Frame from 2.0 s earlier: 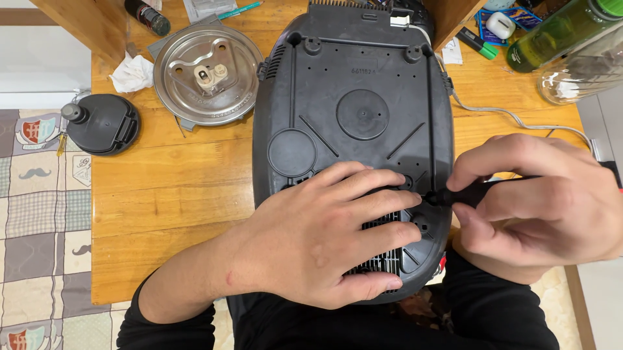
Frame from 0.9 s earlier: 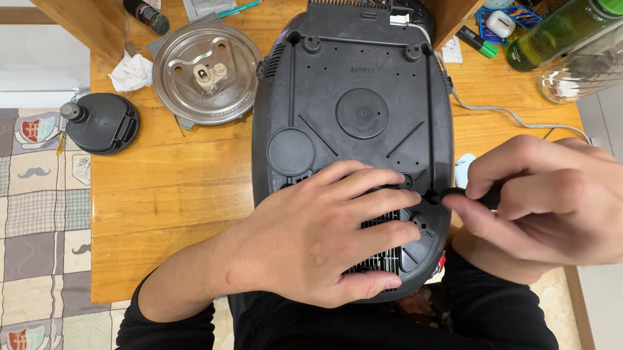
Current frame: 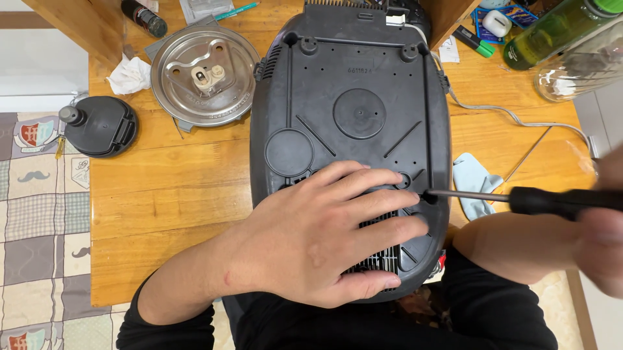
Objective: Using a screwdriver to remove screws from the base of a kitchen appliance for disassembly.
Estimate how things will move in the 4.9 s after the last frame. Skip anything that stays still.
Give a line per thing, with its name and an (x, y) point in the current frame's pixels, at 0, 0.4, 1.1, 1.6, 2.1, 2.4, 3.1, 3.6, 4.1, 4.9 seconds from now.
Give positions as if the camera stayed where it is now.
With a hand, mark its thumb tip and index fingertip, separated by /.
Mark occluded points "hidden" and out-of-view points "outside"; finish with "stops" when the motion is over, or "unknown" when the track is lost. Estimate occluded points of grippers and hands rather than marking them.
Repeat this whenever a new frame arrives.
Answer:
black screwdriver handle: (522, 194) (546, 193) (423, 185) (339, 186) (285, 192) (309, 182) (327, 152) (326, 171) (326, 175) (324, 178)
metal screwdriver shaft: hidden (412, 173) (323, 186) hidden hidden hidden hidden hidden hidden hidden
left hand: (397, 274)/(418, 226) (368, 202)/(361, 174) (316, 197)/(315, 176) (308, 194)/(320, 162) (306, 209)/(299, 171) (319, 189)/(317, 162) (302, 189)/(306, 123) (309, 196)/(307, 135) (308, 200)/(307, 140) (308, 201)/(308, 142)

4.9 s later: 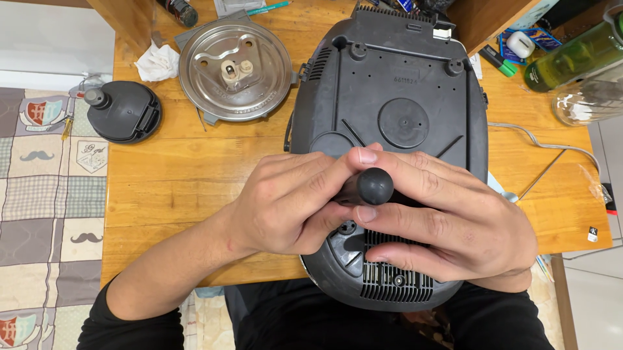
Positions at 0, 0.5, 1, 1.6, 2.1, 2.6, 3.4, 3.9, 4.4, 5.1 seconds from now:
black screwdriver handle: (369, 188) (368, 184) (367, 184) (367, 195) (367, 200) (363, 194) (365, 195) (366, 198) (363, 196) (366, 175)
left hand: (352, 209)/(360, 150) (351, 206)/(359, 150) (350, 207)/(357, 151) (353, 214)/(357, 175) (354, 220)/(357, 176) (352, 215)/(356, 170) (354, 216)/(356, 171) (355, 216)/(357, 172) (352, 214)/(354, 174) (354, 205)/(369, 156)
right hand: (376, 256)/(360, 210) (374, 254)/(360, 209) (374, 254)/(358, 210) (371, 256)/(351, 220) (373, 256)/(350, 223) (371, 255)/(349, 219) (371, 257)/(350, 220) (372, 259)/(352, 223) (371, 258)/(349, 222) (370, 253)/(350, 201)

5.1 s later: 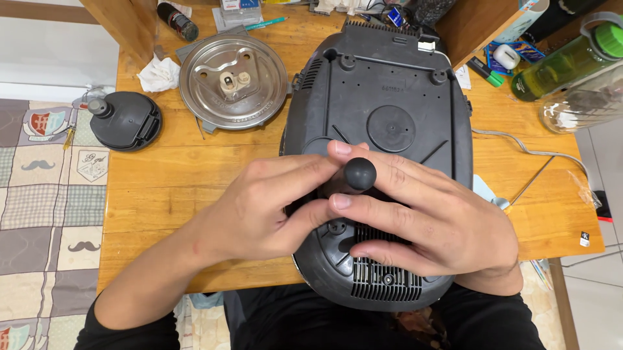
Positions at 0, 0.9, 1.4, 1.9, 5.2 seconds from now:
black screwdriver handle: (353, 177) (358, 180) (351, 201) (346, 210) (350, 215)
left hand: (342, 205)/(355, 159) (340, 202)/(344, 163) (343, 209)/(360, 183) (339, 201)/(345, 186) (338, 214)/(363, 174)

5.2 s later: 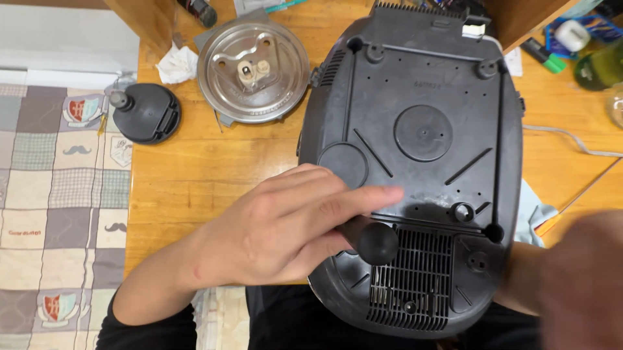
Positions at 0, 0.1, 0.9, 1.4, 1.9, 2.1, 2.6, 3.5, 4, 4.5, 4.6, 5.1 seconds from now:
black screwdriver handle: (368, 238) (372, 239) (383, 227) (389, 217) (389, 217) (389, 216) (389, 215) (389, 217) (390, 214) stops
left hand: (354, 236)/(386, 191) (361, 242)/(386, 203) (350, 228)/(372, 198) (352, 231)/(369, 190) (339, 217)/(366, 189) (343, 215)/(363, 192) (337, 217)/(367, 191) (349, 225)/(362, 191) (351, 224)/(362, 192) (345, 213)/(353, 201) (342, 209)/(355, 200) (342, 221)/(374, 194)
right hand: outside/(528, 325) (460, 308)/(462, 274) (369, 248)/(345, 242) (371, 247)/(344, 234) (376, 253)/(335, 230) (378, 248)/(333, 230) (376, 250)/(335, 230) (366, 244)/(333, 231) (369, 246)/(331, 229) (370, 251)/(338, 233) (372, 249)/(337, 231) (375, 251)/(339, 227)

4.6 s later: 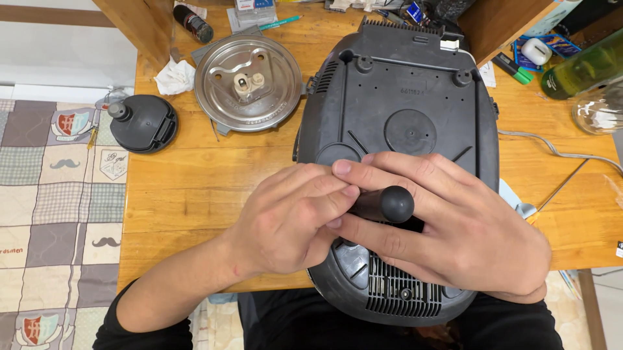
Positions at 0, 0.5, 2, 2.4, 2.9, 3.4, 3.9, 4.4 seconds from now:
black screwdriver handle: (385, 205) (387, 205) (391, 201) (389, 204) (398, 208) (400, 203) (396, 207) (392, 212)
left hand: (339, 204)/(351, 193) (340, 212)/(369, 186) (351, 217)/(373, 198) (353, 228)/(368, 183) (352, 214)/(370, 187) (342, 209)/(373, 193) (344, 207)/(371, 190) (340, 210)/(371, 186)

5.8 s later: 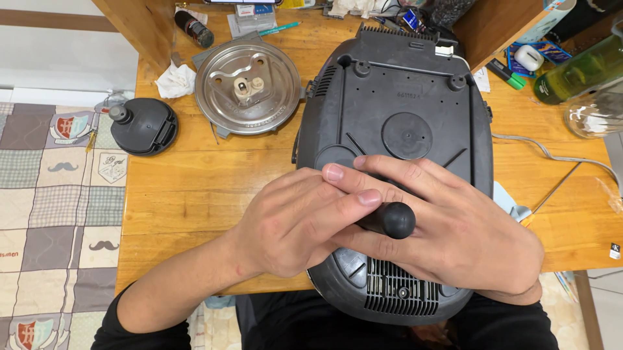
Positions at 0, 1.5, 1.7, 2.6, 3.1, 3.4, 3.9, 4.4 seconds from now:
black screwdriver handle: (387, 220) (560, 221) (556, 215) (497, 226) (592, 167) (578, 166) (525, 148) (443, 186)
metal screwdriver shaft: hidden (422, 183) (413, 193) (373, 225) (401, 192) (400, 188) (278, 168) (214, 205)
left hand: (352, 220)/(368, 196) (329, 204)/(367, 193) (359, 216)/(362, 185) (368, 230)/(351, 217) (335, 205)/(336, 197) (331, 200)/(333, 196) (288, 188)/(301, 179) (336, 216)/(312, 190)
right hand: (370, 230)/(332, 229) (520, 220)/(542, 241) (499, 221)/(554, 243) (508, 237)/(559, 220) outside/(585, 166) (607, 148)/(580, 129) (547, 153)/(583, 125) (444, 204)/(491, 182)

